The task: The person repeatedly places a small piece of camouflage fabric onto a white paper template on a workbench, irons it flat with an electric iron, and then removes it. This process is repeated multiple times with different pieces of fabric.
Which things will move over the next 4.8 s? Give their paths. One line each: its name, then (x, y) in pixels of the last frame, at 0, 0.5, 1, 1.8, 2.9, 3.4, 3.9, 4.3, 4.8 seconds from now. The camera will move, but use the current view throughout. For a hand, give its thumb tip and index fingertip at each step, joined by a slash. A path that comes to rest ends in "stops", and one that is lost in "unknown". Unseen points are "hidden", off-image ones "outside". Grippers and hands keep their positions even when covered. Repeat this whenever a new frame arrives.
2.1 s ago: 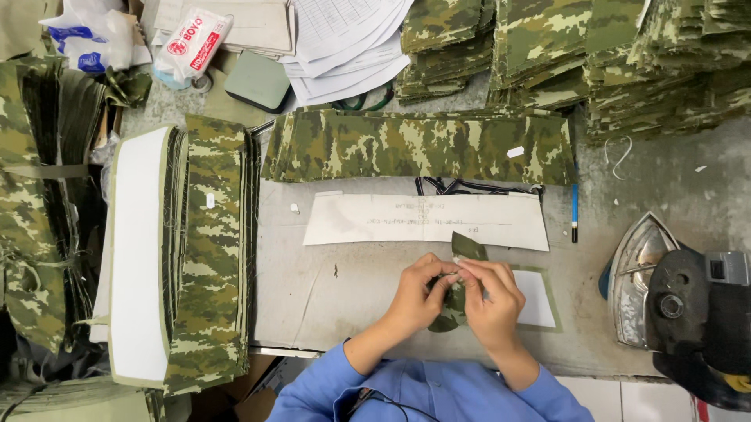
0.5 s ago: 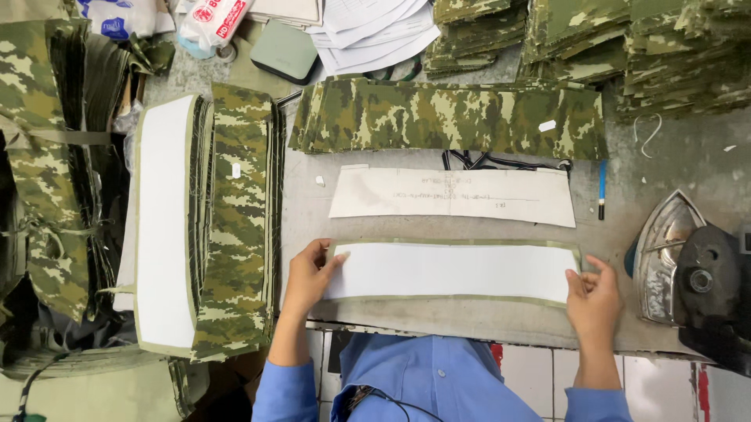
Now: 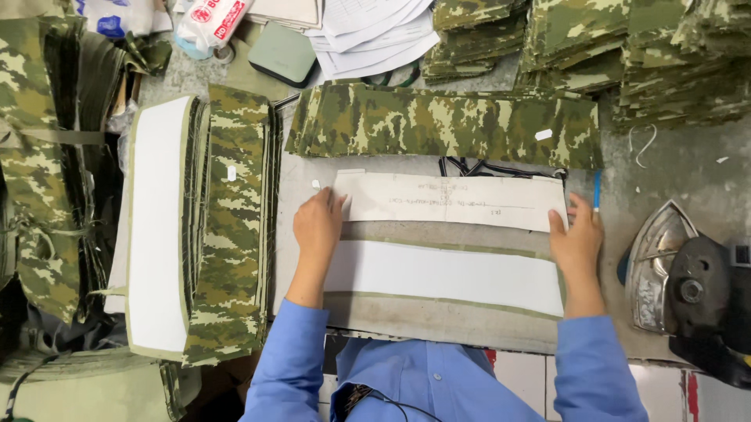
white paper collar template: (447, 198) (439, 271) (442, 271) (423, 274) (421, 269) (421, 264) (435, 270) stops
black thread snips with lanyard: hidden (541, 201) (541, 201) (384, 207) (369, 209) (367, 209) (504, 225) (532, 230) (532, 225)
left hand: (342, 201)/(329, 197) (327, 261)/(320, 258) (327, 260)/(322, 257) (330, 265)/(331, 253) (348, 268)/(350, 254) (346, 270)/(350, 252) (412, 259)/(384, 243) (502, 250)/(500, 250) (510, 250)/(509, 252)
right hand: (554, 216)/(571, 199) (554, 290)/(556, 274) (563, 260)/(558, 251) (371, 221)/(385, 202) (357, 233)/(365, 206) (356, 232)/(363, 205) (498, 242)/(504, 221) (527, 248)/(532, 222) (525, 246)/(527, 220)

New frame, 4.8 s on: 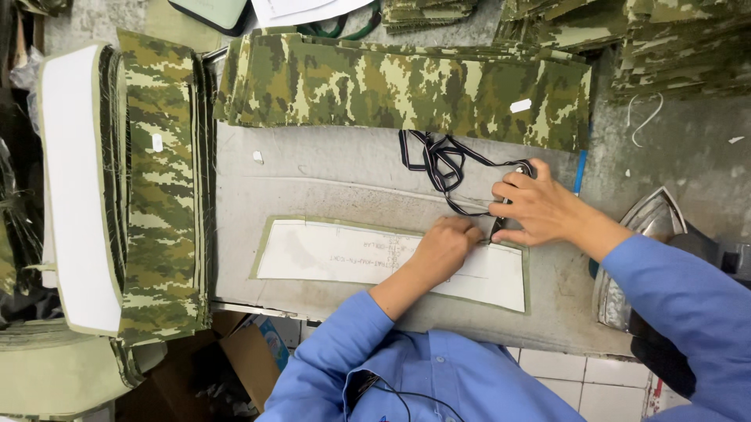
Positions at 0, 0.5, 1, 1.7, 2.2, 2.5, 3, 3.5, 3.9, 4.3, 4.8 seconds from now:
camouflage collar piece with white backing: (394, 256) (394, 256) (394, 256) (394, 256) (394, 256) (394, 256) (394, 256) (394, 256) (394, 256) (354, 278) (425, 91)
white paper collar template: (394, 257) (394, 262) (390, 262) (360, 260) (351, 258) (360, 264) (399, 264) (394, 268) (397, 194) stops
black thread snips with lanyard: (502, 216) (515, 180) stops
electric steam iron: (651, 275) (673, 296) (531, 298) (422, 248) (388, 240) (437, 270) (661, 286) (647, 278) stops
left hand: (476, 241)/(475, 243) (468, 259)/(478, 249) (429, 253)/(435, 243) (307, 237)/(314, 229) (293, 249)/(294, 219) (304, 252)/(298, 232) (279, 257)/(274, 246) (254, 262)/(262, 260) (273, 251)/(251, 234) (293, 287)/(295, 260) (344, 70)/(326, 66)
right hand: (492, 238)/(499, 208) (693, 263)/(732, 248) (510, 305)/(521, 259) (374, 265)/(369, 221) (322, 264)/(315, 220) (389, 295)/(386, 252) (678, 272)/outside (524, 276)/(536, 272) (443, 236)/(449, 224) (334, 302)/(340, 283) (555, 121)/(594, 94)

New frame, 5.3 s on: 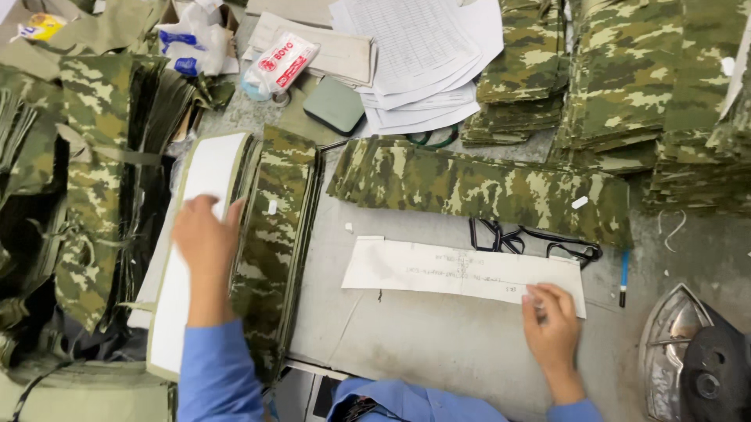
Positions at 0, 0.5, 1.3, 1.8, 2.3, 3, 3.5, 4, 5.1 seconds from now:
camouflage collar piece with white backing: (199, 252) (198, 247) (394, 413) (475, 342) (518, 342) (518, 344) (502, 337) (498, 341) (457, 335)
white paper collar template: (464, 271) (464, 271) (464, 271) (464, 271) (464, 271) (464, 271) (464, 271) (464, 271) (472, 284)
left hand: (245, 202)/(219, 205) (177, 304)/(157, 316) outside (384, 308)/(385, 297) (485, 319)/(484, 318) (502, 315)/(515, 309) (465, 315)/(475, 303) (460, 310)/(466, 303) (344, 268)/(337, 263)
right hand: (530, 297)/(532, 286) (508, 313)/(511, 309) outside/(439, 371) (492, 347)/(510, 317) (538, 334)/(571, 311) (512, 310)/(509, 303) (512, 322)/(513, 320) (531, 354)/(528, 343) (608, 321)/(616, 303)

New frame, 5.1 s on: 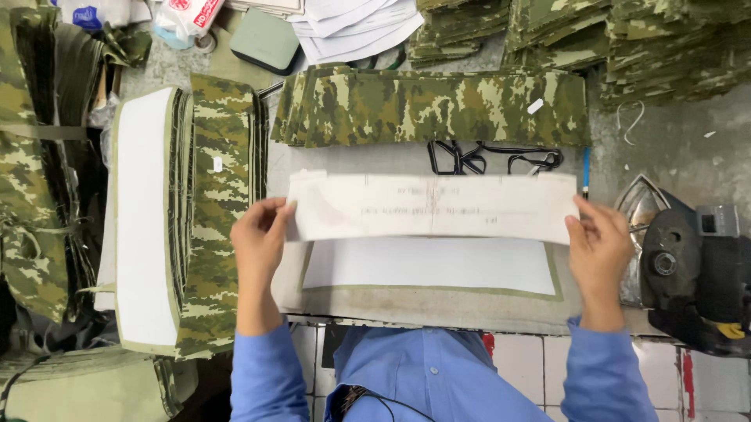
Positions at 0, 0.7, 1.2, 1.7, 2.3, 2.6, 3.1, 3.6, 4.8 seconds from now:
white paper collar template: (432, 206) (426, 262) (427, 263) (423, 262) (410, 260) (408, 259) (422, 259) stops
black thread snips with lanyard: (544, 165) (544, 165) (544, 165) (459, 186) (332, 204) (333, 204) (389, 207) (511, 210) (514, 172)
electric steam iron: (674, 260) (674, 260) (674, 260) (674, 260) (674, 260) (674, 260) (674, 260) (674, 260) (588, 286)
left hand: (297, 210)/(289, 207) (314, 261)/(307, 259) (313, 260)/(307, 258) (309, 260)/(309, 256) (318, 263)/(324, 249) (326, 261)/(330, 247) (350, 258)/(336, 247) (479, 235)/(477, 237) (481, 253)/(490, 242)
right hand: (568, 220)/(575, 201) (545, 271)/(543, 256) (562, 231)/(546, 217) (472, 188)/(462, 184) (339, 225)/(350, 200) (340, 227)/(346, 203) (398, 231)/(403, 203) (505, 235)/(511, 208) (595, 269)/(605, 234)

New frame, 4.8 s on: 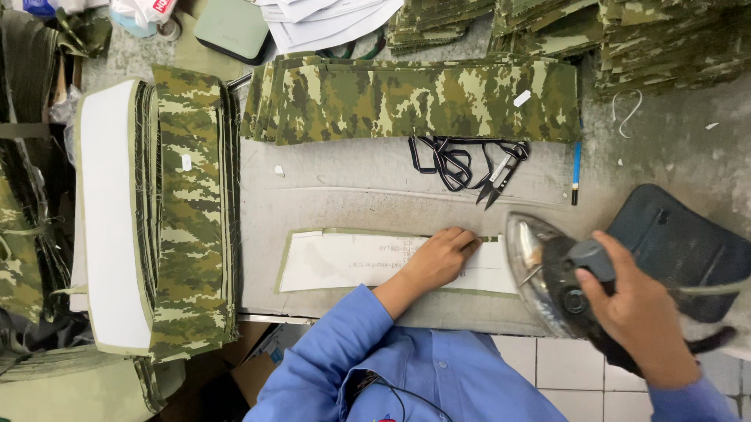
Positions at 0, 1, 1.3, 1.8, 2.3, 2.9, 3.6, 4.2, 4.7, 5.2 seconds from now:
camouflage collar piece with white backing: (406, 260) (406, 260) (406, 260) (406, 260) (406, 260) (406, 260) (410, 279) (435, 102) (425, 102) (425, 102)
camouflage collar piece with white backing: (109, 217) (109, 217) (109, 217) (109, 217) (109, 217) (109, 217) (109, 217) (109, 217) (109, 217) (119, 229)
white paper collar template: (406, 261) (381, 266) (378, 264) (405, 263) (416, 265) (415, 191) stops
electric steam iron: (575, 291) (403, 252) (366, 248) (483, 295) (674, 266) stops
left hand: (467, 253)/(477, 242) (320, 252)/(325, 245) (303, 256)/(299, 241) (326, 261)/(319, 241) (305, 266)/(294, 255) (295, 258)/(269, 246) (295, 259)/(296, 222) (352, 81)/(338, 82) (143, 194)/(116, 208) (123, 288)/(98, 312)
right hand: (582, 276)/(595, 237) (386, 261)/(379, 221) (338, 263)/(331, 225) (480, 290)/(474, 251) unknown

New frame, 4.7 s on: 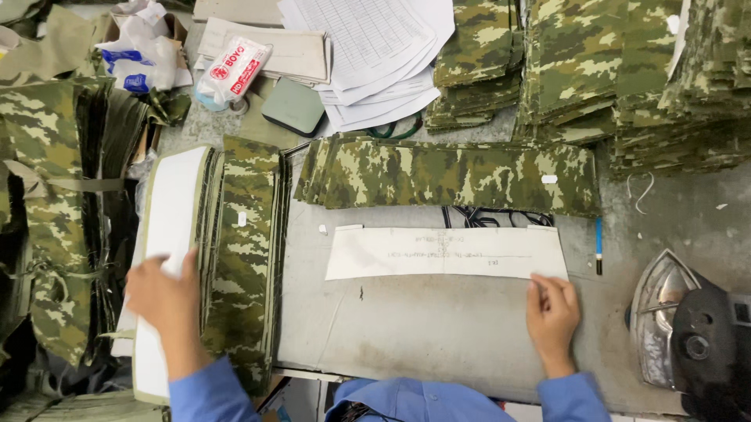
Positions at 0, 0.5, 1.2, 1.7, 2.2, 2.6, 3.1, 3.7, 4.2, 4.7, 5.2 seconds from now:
camouflage collar piece with white backing: (168, 252) (169, 276) (458, 350) (479, 339) (503, 333) (500, 328) (499, 331) (495, 334) (490, 324) (453, 327) (445, 324)
left hand: (202, 247)/(174, 259) (167, 334)/(138, 357) (383, 334)/(366, 324) (449, 321)/(451, 305) (486, 307)/(497, 302) (488, 305)/(500, 300) (486, 302)/(494, 298) (480, 309)/(491, 301) (455, 298)/(464, 287) (352, 311)/(347, 287) (344, 259)/(331, 250)
right hand: (534, 282)/(535, 273) (508, 293)/(508, 290) (538, 354)/(542, 339) (448, 353)/(459, 324) (501, 309)/(506, 299) (509, 295)/(501, 297) (499, 296)/(494, 295) (525, 296)/(520, 296) (461, 336)/(465, 316) (563, 334)/(582, 320) (553, 268)/(568, 247)

